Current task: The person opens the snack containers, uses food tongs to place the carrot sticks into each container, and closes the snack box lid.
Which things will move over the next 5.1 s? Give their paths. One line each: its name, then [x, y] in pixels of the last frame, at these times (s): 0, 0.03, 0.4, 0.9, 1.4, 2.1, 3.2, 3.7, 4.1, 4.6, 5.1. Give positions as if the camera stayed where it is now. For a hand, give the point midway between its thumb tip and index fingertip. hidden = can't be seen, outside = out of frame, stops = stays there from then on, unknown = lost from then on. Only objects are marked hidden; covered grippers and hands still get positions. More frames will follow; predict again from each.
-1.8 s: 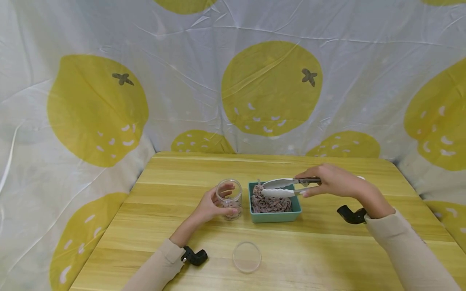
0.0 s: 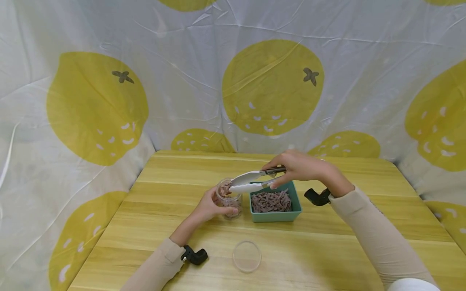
metal food tongs: [261, 179] [261, 179] [261, 178] [279, 177] [287, 190] [281, 195] [281, 195] [284, 194] [282, 196] stops
bunch of purplish snack sticks: [226, 189] [226, 190] [228, 199] hidden hidden hidden hidden hidden hidden hidden hidden
right hand: [261, 180] [261, 180] [261, 179] [278, 178] [287, 189] [279, 196] [279, 196] [283, 195] [282, 197] stops

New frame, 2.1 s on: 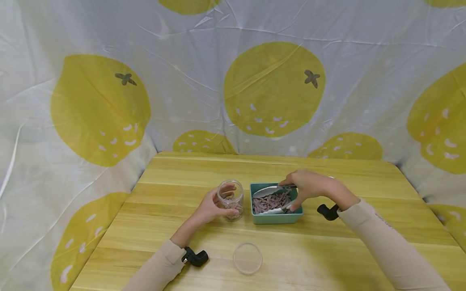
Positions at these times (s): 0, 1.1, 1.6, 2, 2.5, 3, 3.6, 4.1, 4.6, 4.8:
metal food tongs: [282, 196] [282, 197] [285, 195] [283, 197] [281, 199] [281, 198] [285, 195] [287, 190] [292, 185] [294, 181]
bunch of purplish snack sticks: hidden hidden hidden hidden hidden [261, 203] [260, 200] [260, 195] [260, 188] [261, 184]
right hand: [280, 198] [280, 198] [284, 197] [283, 198] [279, 200] [280, 199] [283, 196] [286, 191] [291, 185] [293, 181]

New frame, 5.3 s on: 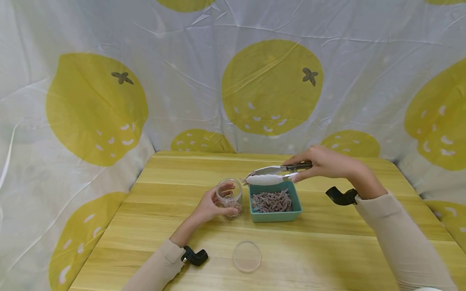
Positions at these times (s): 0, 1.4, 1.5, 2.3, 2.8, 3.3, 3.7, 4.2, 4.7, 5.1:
metal food tongs: [282, 173] [257, 180] [257, 180] [266, 175] [286, 181] [290, 190] [289, 191] [289, 194] stops
bunch of purplish snack sticks: [248, 179] [227, 189] [227, 190] hidden hidden hidden hidden hidden hidden hidden
right hand: [283, 174] [256, 181] [255, 181] [266, 177] [286, 182] [290, 189] [290, 192] [290, 195] stops

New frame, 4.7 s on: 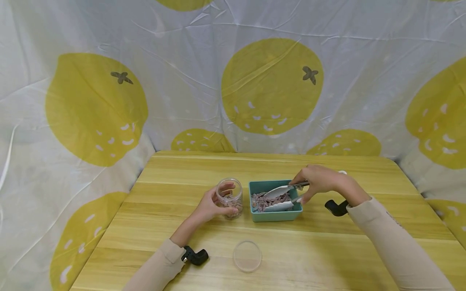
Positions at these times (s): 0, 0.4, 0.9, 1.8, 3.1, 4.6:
metal food tongs: [291, 195] [290, 194] [289, 193] [287, 191] [289, 184] [260, 174]
bunch of purplish snack sticks: hidden [269, 200] [265, 198] [263, 197] [260, 189] [228, 182]
right hand: [291, 196] [290, 196] [289, 194] [287, 191] [289, 184] [261, 174]

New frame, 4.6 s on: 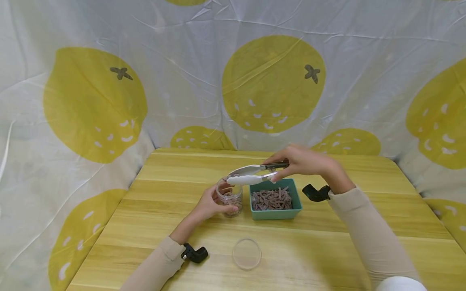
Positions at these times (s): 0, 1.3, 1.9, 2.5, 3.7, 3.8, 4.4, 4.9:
metal food tongs: [261, 173] [253, 178] [266, 174] [285, 184] [284, 193] [284, 194] [281, 199] [281, 198]
bunch of purplish snack sticks: [228, 180] [227, 194] hidden hidden hidden hidden hidden hidden
right hand: [262, 174] [253, 179] [265, 175] [286, 184] [283, 195] [283, 195] [279, 201] [280, 198]

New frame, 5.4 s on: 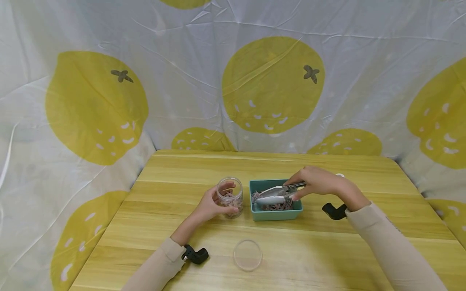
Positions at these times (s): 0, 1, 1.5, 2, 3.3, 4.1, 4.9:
metal food tongs: [285, 192] [287, 180] [278, 170] [261, 170] [256, 175] [281, 177] [293, 188]
bunch of purplish snack sticks: [258, 197] [258, 183] [248, 175] [231, 176] [230, 198] hidden hidden
right hand: [284, 194] [286, 181] [278, 172] [262, 171] [256, 176] [281, 177] [294, 186]

